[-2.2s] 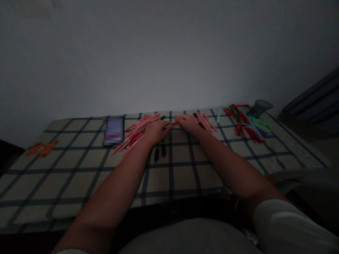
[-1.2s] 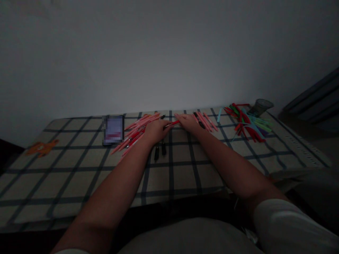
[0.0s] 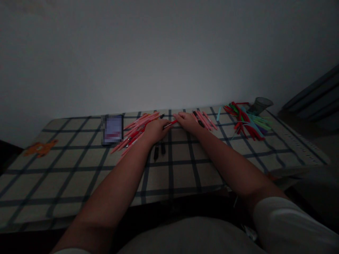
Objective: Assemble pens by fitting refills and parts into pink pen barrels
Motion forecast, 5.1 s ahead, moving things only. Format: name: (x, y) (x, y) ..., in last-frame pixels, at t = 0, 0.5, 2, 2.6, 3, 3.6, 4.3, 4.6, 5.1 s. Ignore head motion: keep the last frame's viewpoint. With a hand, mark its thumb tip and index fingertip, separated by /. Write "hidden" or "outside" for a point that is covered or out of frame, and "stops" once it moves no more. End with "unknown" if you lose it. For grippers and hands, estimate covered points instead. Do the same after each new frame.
right hand: (172, 115)/(180, 121) (172, 112)/(180, 122) (173, 115)/(179, 121) (173, 112)/(179, 121) (173, 113)/(179, 121) (172, 115)/(178, 123) (173, 111)/(180, 120) (174, 109)/(180, 120) (180, 108)/(185, 115)

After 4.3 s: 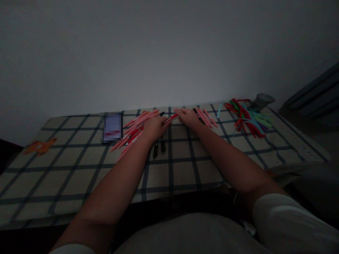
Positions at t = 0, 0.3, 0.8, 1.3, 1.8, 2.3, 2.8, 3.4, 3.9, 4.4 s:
small clear pen tip: hidden hidden hidden (177, 109) (179, 107) (182, 117) stops
left hand: (171, 122)/(169, 123) (170, 121)/(168, 121) (168, 118)/(167, 118) stops
right hand: (173, 108)/(180, 117) (174, 107)/(179, 117) (180, 105)/(184, 113) (175, 110)/(176, 112) (178, 107)/(179, 109) (183, 118)/(182, 119) (185, 119)/(185, 119) (178, 113)/(177, 113) (179, 113)/(179, 114) (182, 103)/(184, 106)

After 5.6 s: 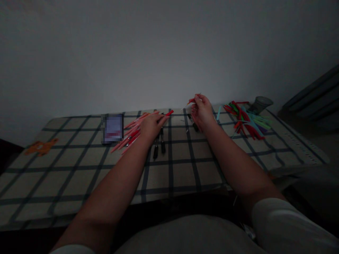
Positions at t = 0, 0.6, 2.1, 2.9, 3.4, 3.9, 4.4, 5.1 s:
red pen barrel: (164, 117) (164, 117) (166, 120) (167, 121) (167, 121) (167, 122) stops
red ink refill: (193, 103) (179, 116) (177, 115) (178, 116) stops
left hand: (167, 118)/(167, 117) (167, 117)/(167, 117) (169, 121)/(169, 119) (170, 121)/(169, 120) (171, 122)/(170, 118) (172, 123)/(171, 119) (171, 123)/(171, 119) (172, 125)/(171, 124)
right hand: (194, 94)/(193, 96) (179, 119)/(177, 118) (175, 117)/(173, 115) (175, 118)/(174, 117) (175, 119)/(174, 118) (175, 118)/(175, 119) stops

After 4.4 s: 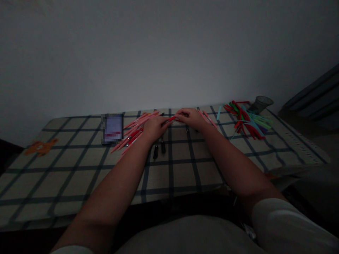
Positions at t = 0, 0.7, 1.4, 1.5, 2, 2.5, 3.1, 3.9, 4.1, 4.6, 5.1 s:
red ink refill: (179, 116) (179, 118) (180, 119) (180, 119) (181, 120) (181, 121) (181, 121) (190, 100) (191, 101) (187, 106) (186, 108)
right hand: (174, 117)/(175, 118) (175, 119)/(176, 120) (174, 120)/(176, 124) (175, 118)/(177, 123) (182, 119)/(179, 118) (184, 121)/(180, 122) (185, 123)/(179, 121) (185, 102)/(186, 106) (185, 103)/(186, 106) (181, 105)/(181, 108) (181, 105)/(182, 109)

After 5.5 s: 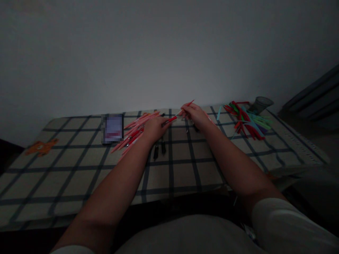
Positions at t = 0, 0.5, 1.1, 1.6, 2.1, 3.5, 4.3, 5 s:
red pen barrel: (167, 122) (167, 121) (167, 122) (168, 122) (172, 129) (167, 119) stops
red ink refill: (185, 108) (186, 107) (186, 108) (185, 109) (181, 114) (184, 109) (172, 112) hidden
left hand: (171, 123)/(171, 120) (169, 123)/(170, 119) (169, 123)/(171, 119) (171, 123)/(171, 119) (174, 129)/(173, 129) (170, 120)/(171, 119) stops
right hand: (180, 106)/(181, 110) (182, 106)/(182, 109) (181, 106)/(182, 110) (181, 107)/(182, 110) (178, 114)/(178, 117) (179, 107)/(179, 110) (180, 107)/(180, 109) (185, 120)/(180, 119)

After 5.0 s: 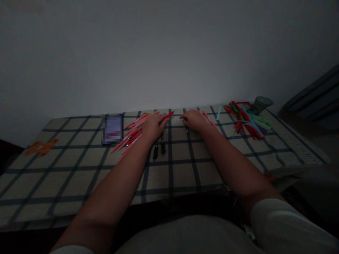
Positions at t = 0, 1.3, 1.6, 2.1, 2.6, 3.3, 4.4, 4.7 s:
small clear pen tip: (182, 119) (178, 111) (178, 111) (178, 111) (177, 113) hidden hidden hidden
right hand: (185, 120)/(180, 119) (178, 112)/(179, 111) (179, 110)/(178, 109) (178, 111)/(178, 110) (176, 113)/(176, 112) (180, 123)/(183, 123) (182, 127)/(182, 126) (181, 124)/(177, 126)

